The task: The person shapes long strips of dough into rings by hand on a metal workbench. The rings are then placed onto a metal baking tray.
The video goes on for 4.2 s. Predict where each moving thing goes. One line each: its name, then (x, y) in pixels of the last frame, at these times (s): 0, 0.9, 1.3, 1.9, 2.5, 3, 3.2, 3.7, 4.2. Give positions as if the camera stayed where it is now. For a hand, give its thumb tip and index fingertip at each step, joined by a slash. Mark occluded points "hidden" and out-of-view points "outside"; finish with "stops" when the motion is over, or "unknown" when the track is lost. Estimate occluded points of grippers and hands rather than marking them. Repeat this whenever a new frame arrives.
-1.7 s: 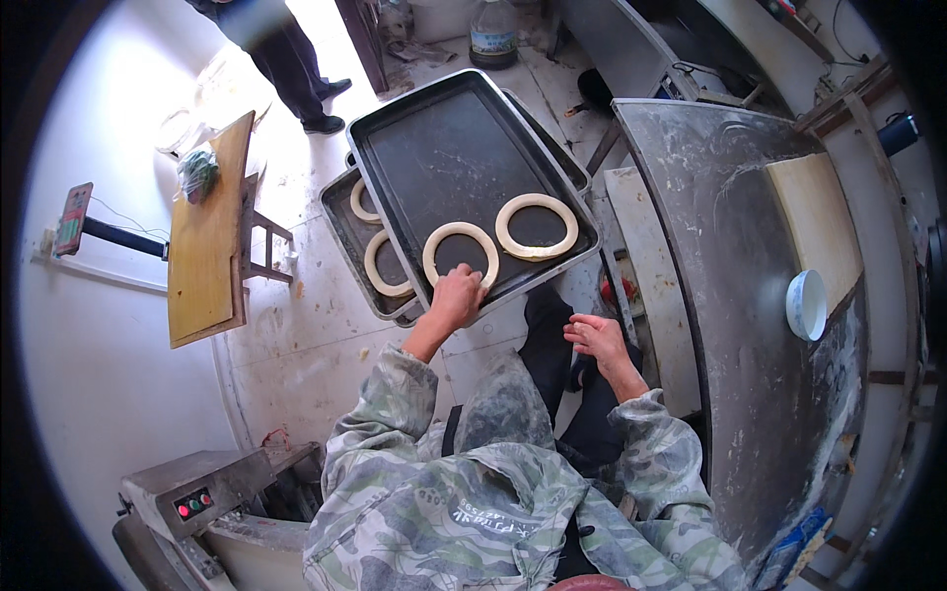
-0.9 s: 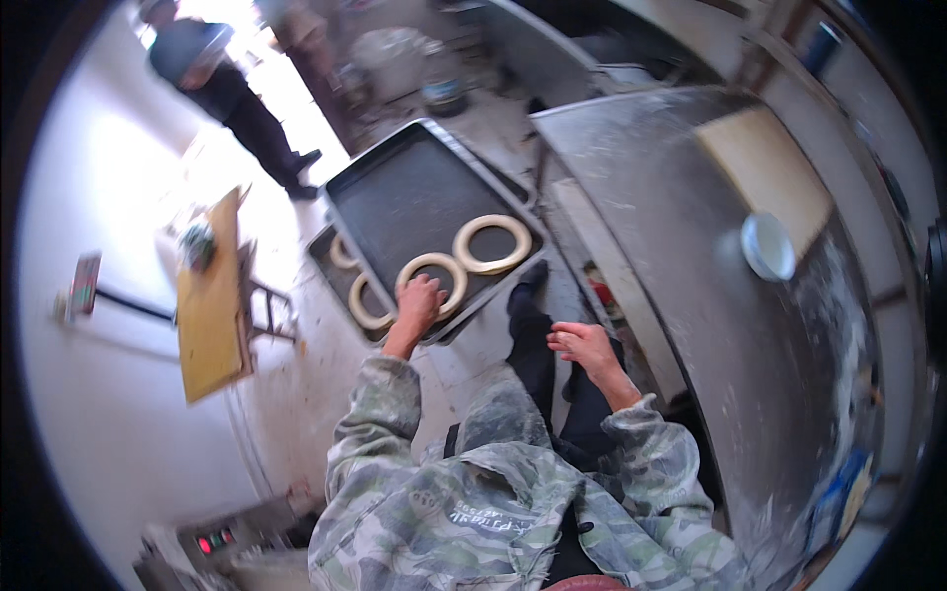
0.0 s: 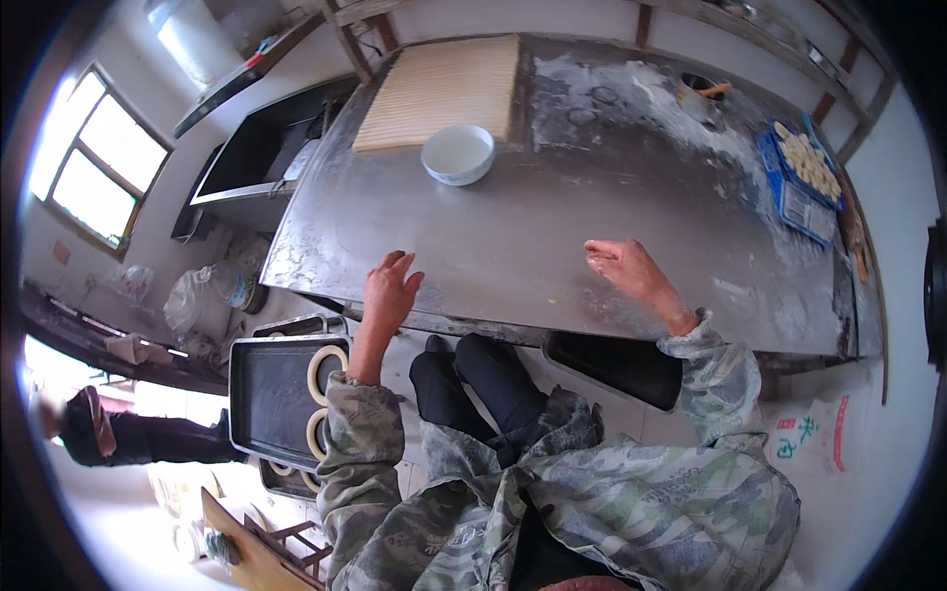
left hand: (420, 277)/(412, 256) (416, 234)/(407, 221) (363, 200)/(357, 194) (349, 155)/(348, 158) (373, 142)/(375, 147) (373, 140)/(376, 141) (381, 137)/(378, 130) (379, 136)/(371, 129) (378, 126)/(375, 118)
right hand: (591, 261)/(588, 246) (528, 197)/(529, 203) (514, 197)/(511, 199) (373, 195)/(378, 202) (380, 148)/(372, 157) (377, 144)/(371, 149) (385, 147)/(378, 151) (381, 148)/(372, 152) (384, 150)/(372, 159)

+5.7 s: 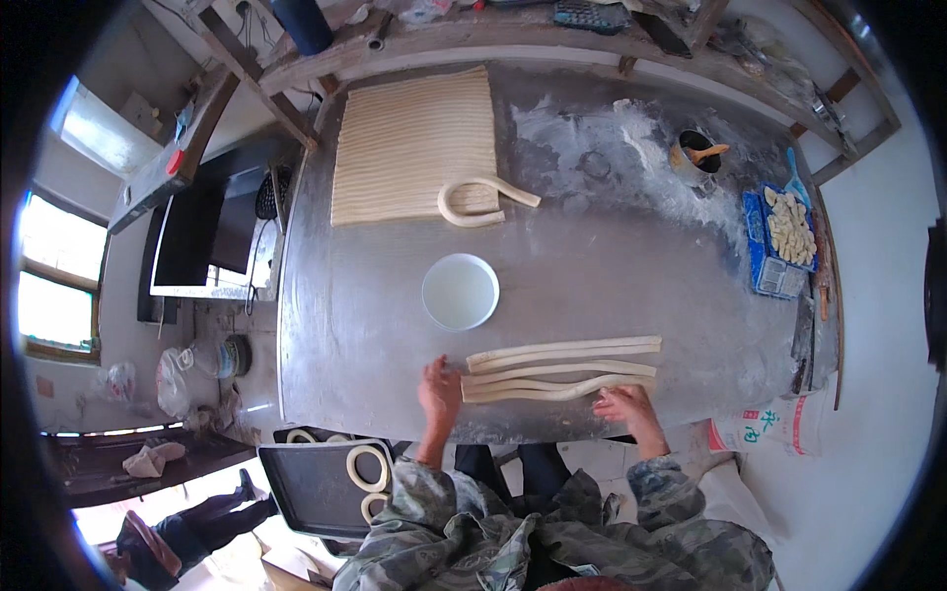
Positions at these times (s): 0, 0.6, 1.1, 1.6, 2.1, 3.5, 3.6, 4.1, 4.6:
long dough strip: (456, 185) (460, 184) (484, 217) (636, 430) (667, 445) (566, 393) (571, 381) stops
long dough strip: (559, 394) (555, 397) (555, 397) (555, 397) (555, 397) (568, 382) (570, 371) stops
long dough strip: (559, 386) (556, 385) (556, 385) (556, 385) (556, 385) (569, 376) (571, 364) stops
long dough strip: (559, 368) (554, 369) (554, 369) (554, 369) (554, 369) (571, 359) (570, 352) stops
left hand: (452, 371)/(444, 359) (398, 363)/(396, 353) (426, 395)/(424, 383) (571, 398)/(564, 375) (634, 397)/(646, 377) (528, 383)/(521, 355) (533, 377)/(525, 348) (529, 378)/(532, 360) (539, 379)/(534, 368)
right hand: (605, 388)/(600, 391) (521, 191)/(519, 175) (580, 205)/(572, 196) (666, 383)/(665, 365) (695, 463)/(694, 449) (625, 374)/(630, 355) (634, 362)/(638, 344) (615, 372)/(618, 355) (603, 376)/(605, 370)

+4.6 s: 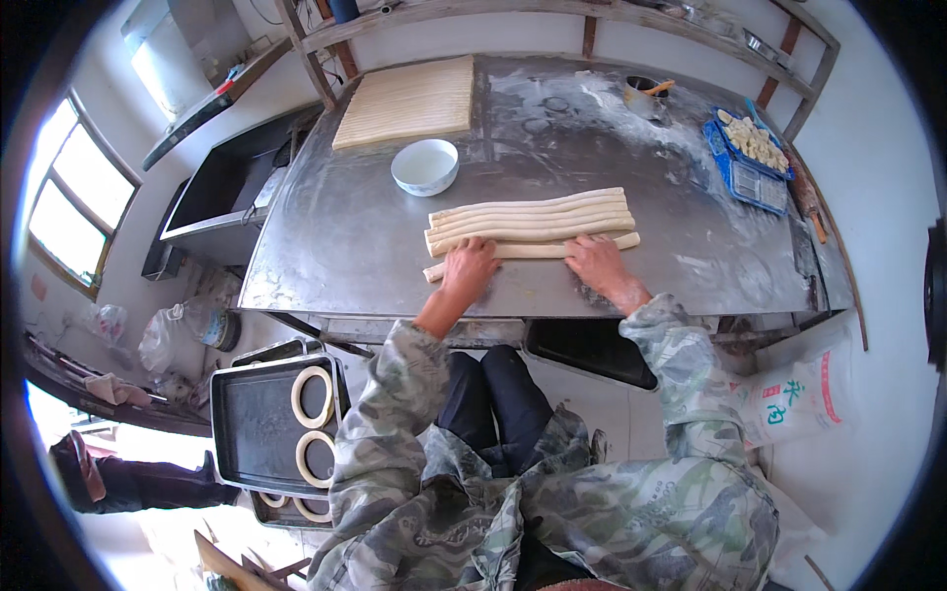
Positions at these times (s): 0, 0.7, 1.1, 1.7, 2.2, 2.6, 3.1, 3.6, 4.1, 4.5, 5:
long dough strip: (530, 251) (527, 250) (531, 225) (544, 222) stops
long dough strip: (530, 236) (530, 236) (527, 214) stops
long dough strip: (528, 226) (528, 226) (526, 207) (534, 206) stops
long dough strip: (527, 219) (527, 219) (525, 200) (533, 199) stops
long dough strip: (525, 211) (525, 211) (523, 195) (532, 192) stops
left hand: (498, 262)/(493, 251) (520, 263)/(510, 249) (504, 246)/(498, 235) (499, 290)/(503, 274) (517, 295)/(524, 282) (522, 294)/(526, 282) (522, 293)/(528, 284) (525, 288)/(526, 283) stops
right hand: (569, 259)/(571, 252) (537, 259)/(537, 227) (559, 236)/(560, 214) (588, 274)/(586, 264) (561, 296)/(564, 288) (543, 296)/(545, 289) (541, 293)/(544, 284) (547, 288)/(552, 288) (542, 287)/(541, 285) (538, 284)/(535, 282) (554, 290)/(551, 284)

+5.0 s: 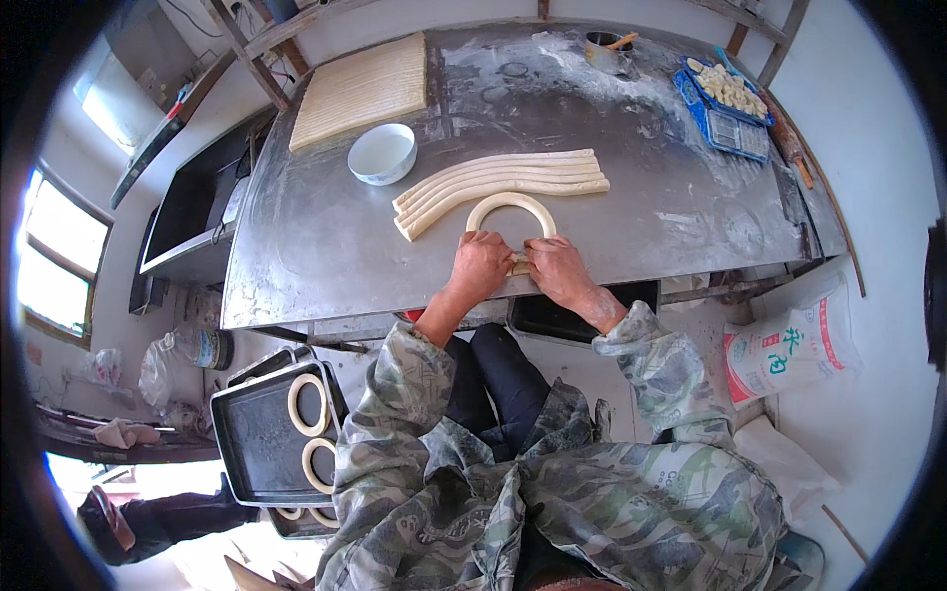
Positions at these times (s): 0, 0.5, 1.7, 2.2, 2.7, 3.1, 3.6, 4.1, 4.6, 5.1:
long dough strip: (511, 198) (512, 199) (509, 199) (510, 199) (511, 199) (511, 199) (505, 204) (490, 282) (500, 285) (504, 288)
left hand: (509, 262)/(507, 258) (513, 260)/(513, 260) (514, 262)/(515, 255) (514, 264)/(515, 262) (501, 268)/(504, 262) (494, 263)/(491, 255) (471, 228)/(461, 218) (438, 275)/(445, 264) (466, 232)/(467, 224) (468, 234)/(470, 223)
right hand: (533, 264)/(530, 258) (530, 259)/(529, 256) (520, 260)/(523, 255) (526, 261)/(529, 259) (522, 265)/(526, 265) (513, 263)/(516, 258) (536, 213)/(544, 204) (547, 251)/(538, 238) (414, 173)/(397, 147) (413, 171)/(403, 162)

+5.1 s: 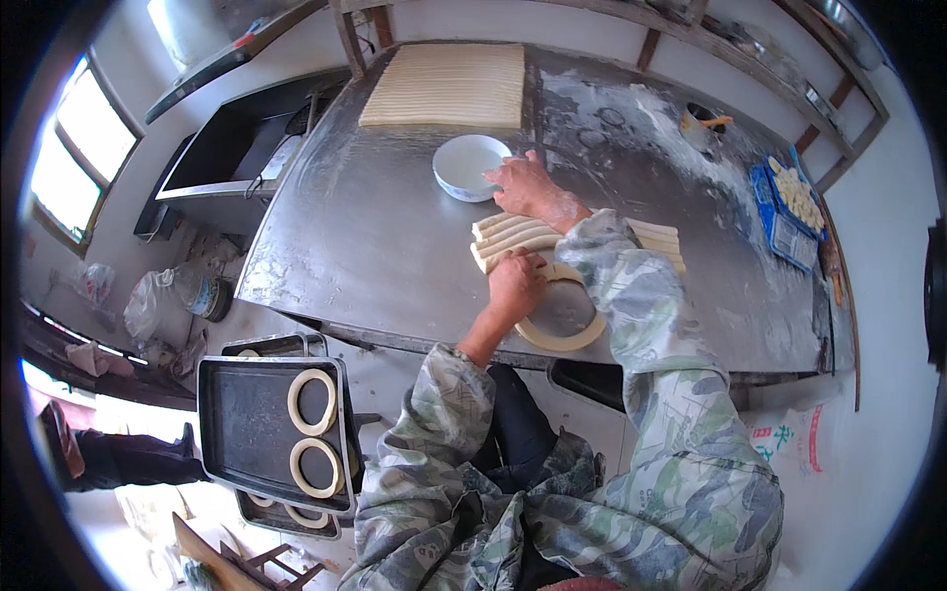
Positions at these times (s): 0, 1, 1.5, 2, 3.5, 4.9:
right hand: (501, 195)/(491, 181) (549, 312)/(549, 285) (558, 297)/(558, 273) (563, 274)/(559, 262) (553, 289)/(559, 252) (566, 303)/(562, 269)

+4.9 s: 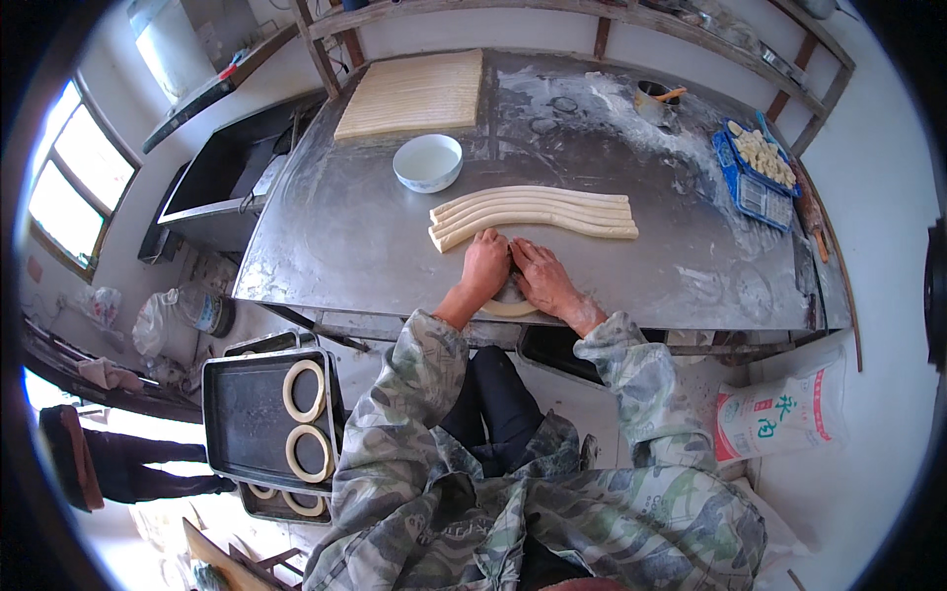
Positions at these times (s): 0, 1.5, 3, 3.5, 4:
long dough strip: (509, 309) (512, 308) (513, 222) (516, 242) (514, 241)
left hand: (505, 255)/(504, 249) (506, 253)/(505, 252) (487, 291)/(490, 273) (508, 304)/(513, 298) (502, 302)/(505, 297)
right hand: (521, 275)/(514, 244) (524, 257)/(521, 238) (551, 288)/(545, 267) (522, 303)/(521, 293) (513, 298)/(513, 292)

